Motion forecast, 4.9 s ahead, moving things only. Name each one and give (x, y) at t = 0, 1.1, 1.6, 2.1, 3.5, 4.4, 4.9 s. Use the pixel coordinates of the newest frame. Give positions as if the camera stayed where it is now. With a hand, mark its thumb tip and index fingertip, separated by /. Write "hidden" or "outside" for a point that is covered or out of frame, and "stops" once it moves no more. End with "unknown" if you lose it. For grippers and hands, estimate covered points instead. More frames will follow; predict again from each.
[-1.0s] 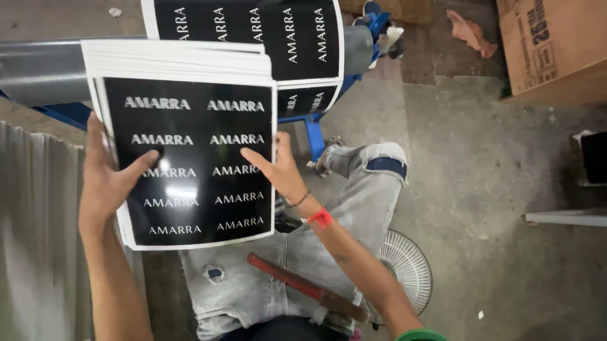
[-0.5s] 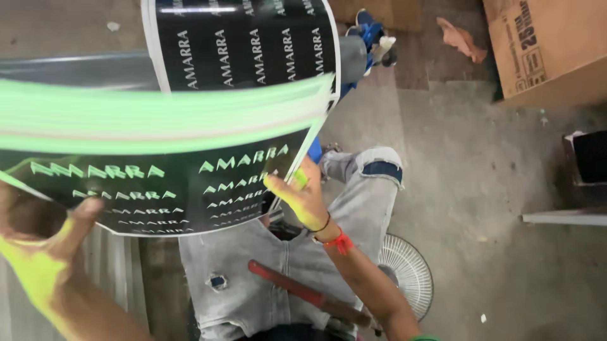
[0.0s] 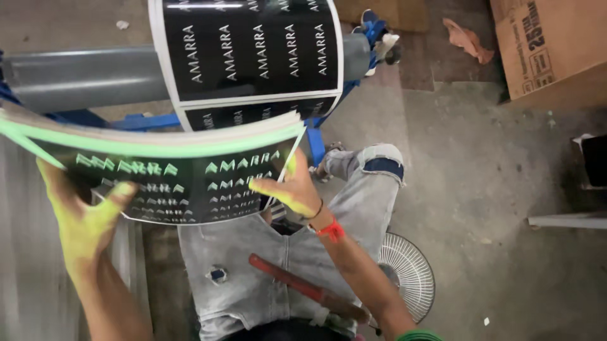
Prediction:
stack of black AMARRA label sheets: (180, 175) (278, 233) (262, 218) (280, 153) (301, 157) (96, 179) outside
left hand: (114, 199)/(61, 154) (188, 227)/(179, 187) (213, 217)/(169, 161) (241, 192)/(206, 181) (249, 195)/(219, 169) (104, 236)/(98, 218) outside
right hand: (260, 188)/(270, 144) (366, 243)/(372, 217) (340, 233)/(349, 199) (338, 184)/(356, 166) (331, 203)/(334, 190) (181, 238)/(182, 203) (155, 327)/(143, 311)

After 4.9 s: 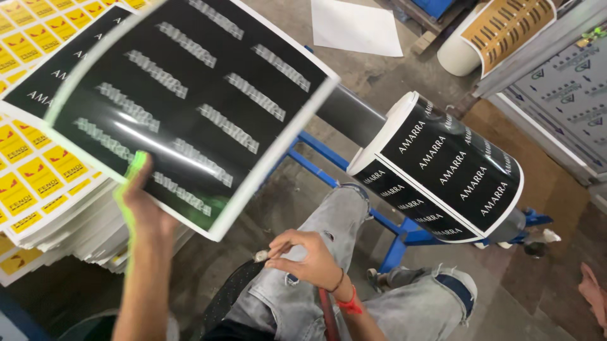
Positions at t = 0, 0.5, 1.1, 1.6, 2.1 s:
stack of black AMARRA label sheets: (190, 102) (76, 59) (104, 79) (103, 72) (207, 64)
left hand: (145, 155)/(151, 144) (34, 100)/(40, 86) (63, 100)/(56, 89) (67, 94)/(66, 94) (235, 147)/(226, 143)
right hand: (269, 267)/(271, 249) (276, 268)/(280, 259) (280, 267)/(285, 260) (291, 278)/(296, 272) outside/(352, 337)

